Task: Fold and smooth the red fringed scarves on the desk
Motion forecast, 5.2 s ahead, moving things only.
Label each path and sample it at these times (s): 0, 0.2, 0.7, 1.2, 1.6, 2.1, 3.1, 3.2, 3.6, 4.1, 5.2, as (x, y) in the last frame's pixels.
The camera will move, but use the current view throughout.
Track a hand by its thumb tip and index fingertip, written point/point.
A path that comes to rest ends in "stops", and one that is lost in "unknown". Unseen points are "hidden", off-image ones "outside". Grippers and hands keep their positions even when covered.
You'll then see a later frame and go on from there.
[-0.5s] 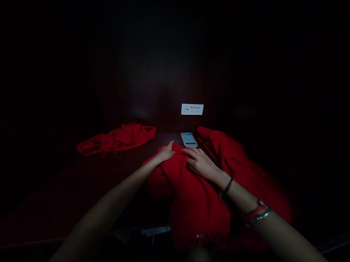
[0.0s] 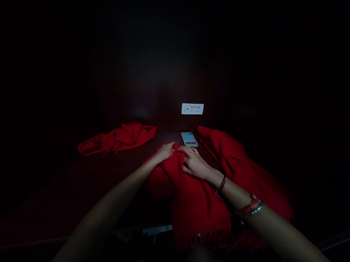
red fringed scarf: (189, 188) (188, 188) (200, 180) (189, 168) (187, 170) (191, 170) (190, 172) (192, 171) (187, 176) (190, 178) (180, 174)
left hand: (174, 150)/(176, 144) (174, 151)/(177, 147) (173, 153)/(174, 148) (148, 150)/(153, 149) (158, 155)/(161, 151) (160, 158)/(162, 152) (156, 163)/(159, 157) (154, 158)/(155, 153) (154, 147)/(155, 146) (177, 180)/(180, 177) (172, 160)/(172, 151)
right hand: (182, 167)/(181, 165) (193, 172)/(193, 174) (204, 153)/(204, 156) (222, 165)/(225, 170) (197, 174)/(195, 166) (205, 160)/(208, 159) (207, 143)/(207, 144) (209, 141)/(208, 142) (203, 172)/(200, 159) (205, 170)/(197, 160) (191, 159)/(189, 160)

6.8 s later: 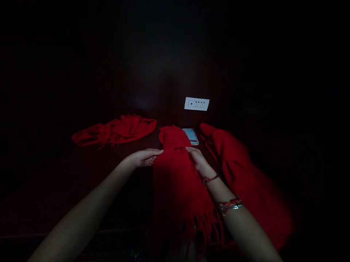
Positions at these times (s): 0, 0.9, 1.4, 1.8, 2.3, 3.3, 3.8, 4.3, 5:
red fringed scarf: (243, 175) (250, 172) (248, 180) (245, 183) (248, 178) stops
left hand: (164, 152)/(165, 152) (159, 148)/(159, 142) (164, 150)/(168, 145) (165, 150)/(168, 146) (165, 150)/(162, 150) (159, 162)/(163, 144) (163, 183)/(157, 160) (159, 188)/(162, 178) (163, 150)/(166, 151)
right hand: (185, 148)/(185, 149) (211, 149)/(219, 138) (238, 142)/(235, 136) (215, 150)/(224, 137) (186, 151)/(189, 148) (197, 163)/(194, 143) (197, 186)/(197, 157) (202, 194)/(205, 167) (185, 153)/(190, 142)

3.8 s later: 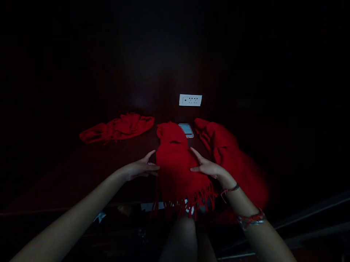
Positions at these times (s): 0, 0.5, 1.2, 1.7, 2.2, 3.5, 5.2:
left hand: (161, 167)/(156, 151) (159, 172)/(161, 165) (161, 143)/(164, 144) (160, 145)/(161, 138) (159, 144)/(159, 137) (164, 166)/(158, 151) (166, 139)/(163, 138)
right hand: (190, 169)/(191, 146) (195, 175)/(197, 154) (180, 144)/(185, 135) (187, 140)/(188, 136) (186, 139)/(187, 136) (192, 170)/(190, 149) unknown

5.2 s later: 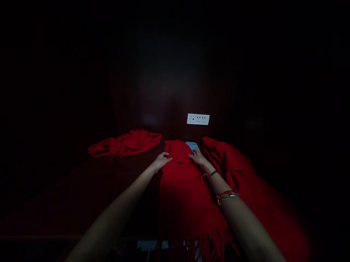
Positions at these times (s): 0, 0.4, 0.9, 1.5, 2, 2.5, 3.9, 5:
red fringed scarf: (183, 189) (180, 199) (183, 199) (182, 201) (180, 201) (180, 202) (179, 199) (175, 195)
left hand: (173, 157)/(170, 156) (158, 161)/(155, 162) (166, 153)/(165, 155) (168, 154)/(164, 156) (164, 153)/(159, 156) (160, 153)/(160, 155) (172, 165)/(174, 158) (168, 155)/(166, 158)

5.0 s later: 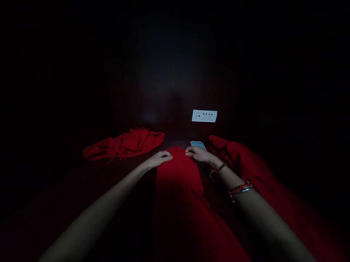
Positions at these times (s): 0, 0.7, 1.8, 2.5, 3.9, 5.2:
red fringed scarf: (182, 202) (181, 204) (183, 208) (183, 205) (182, 187) (182, 192)
left hand: (174, 158)/(171, 161) (165, 145)/(163, 148) (171, 199)/(175, 179) (161, 188)/(164, 175) (153, 215)/(150, 212) (160, 196)/(155, 199)
right hand: (186, 155)/(186, 157) (188, 148)/(185, 146) (198, 196)/(195, 182) (199, 188)/(193, 185) (174, 221)/(161, 224) (202, 194)/(204, 195)

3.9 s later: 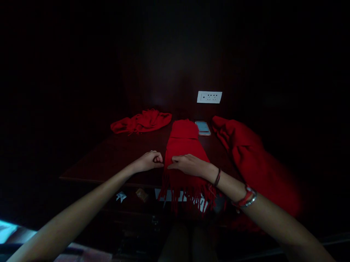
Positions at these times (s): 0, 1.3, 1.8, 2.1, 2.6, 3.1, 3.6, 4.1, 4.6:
left hand: (163, 165)/(160, 164) (167, 155)/(163, 157) (166, 156)/(162, 157) (170, 158)/(164, 157) (173, 161)/(172, 161) (169, 156)/(171, 149) (178, 154)/(177, 146) (176, 153)/(178, 145) (173, 169)/(180, 157)
right hand: (176, 167)/(167, 169) (199, 157)/(200, 158) (202, 159)/(198, 157) (201, 156)/(201, 157) (208, 164)/(208, 167) (209, 159)/(209, 156) (202, 144)/(198, 139) (191, 151)/(194, 144) (185, 175)/(184, 160)

